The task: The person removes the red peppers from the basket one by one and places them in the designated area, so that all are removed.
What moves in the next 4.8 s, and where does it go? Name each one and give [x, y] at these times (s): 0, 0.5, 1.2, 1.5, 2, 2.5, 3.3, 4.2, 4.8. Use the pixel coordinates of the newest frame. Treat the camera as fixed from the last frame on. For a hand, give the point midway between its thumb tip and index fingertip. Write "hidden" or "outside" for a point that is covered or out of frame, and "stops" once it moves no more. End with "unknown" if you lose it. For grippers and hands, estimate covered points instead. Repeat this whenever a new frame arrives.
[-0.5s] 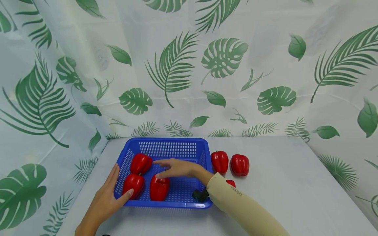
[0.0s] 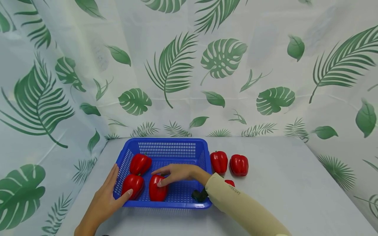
red bell pepper: [158, 188] [159, 187] [159, 182] [160, 178] [159, 172] [166, 165] [184, 160] [212, 162] [234, 168]
right hand: [162, 180] [164, 180] [166, 174] [167, 169] [167, 162] [174, 155] [193, 149] [222, 152] [242, 158]

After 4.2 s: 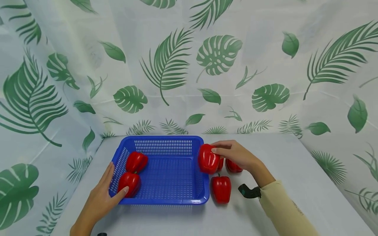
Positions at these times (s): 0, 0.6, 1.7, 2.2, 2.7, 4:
red bell pepper: [209, 159] [228, 165] [243, 185] [243, 190] stops
right hand: [218, 149] [237, 155] [250, 173] [248, 178] [248, 175] [240, 154]

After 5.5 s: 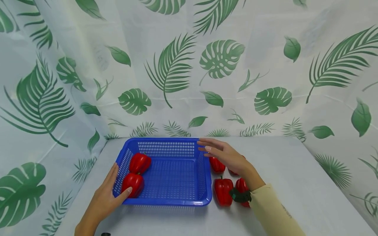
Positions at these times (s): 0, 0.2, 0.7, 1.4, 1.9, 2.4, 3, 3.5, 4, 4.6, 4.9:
right hand: [208, 144] [203, 144] [191, 144] [172, 145] [165, 145] [159, 144] [151, 148] [149, 150] [146, 154] [144, 157] [145, 158]

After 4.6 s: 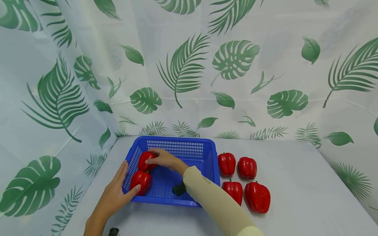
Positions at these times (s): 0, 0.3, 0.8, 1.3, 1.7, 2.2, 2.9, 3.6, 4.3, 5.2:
red bell pepper: [148, 162] [148, 163] [148, 163] [152, 159] [157, 156] [166, 152] [182, 147] [200, 142] [219, 143] [245, 146]
right hand: [153, 156] [154, 157] [154, 157] [159, 153] [165, 149] [174, 145] [190, 140] [209, 135] [229, 136] [256, 140]

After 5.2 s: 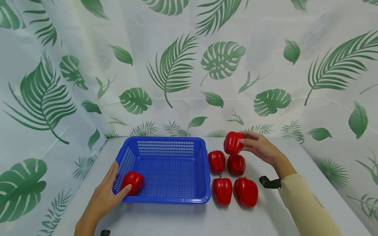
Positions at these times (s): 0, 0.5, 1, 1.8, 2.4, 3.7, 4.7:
red bell pepper: [233, 144] [246, 147] [255, 152] [256, 161] [255, 163] stops
right hand: [244, 138] [257, 140] [265, 146] [267, 155] [263, 156] [257, 131] [233, 129]

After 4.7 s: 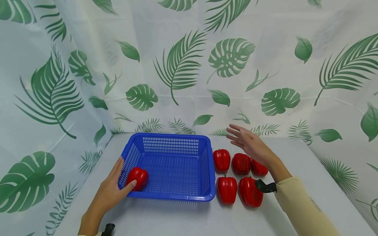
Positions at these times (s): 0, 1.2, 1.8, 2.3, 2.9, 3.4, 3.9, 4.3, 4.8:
right hand: [239, 128] [201, 126] [186, 131] [173, 137] [159, 146] [149, 151] [145, 163] [146, 166] [143, 171]

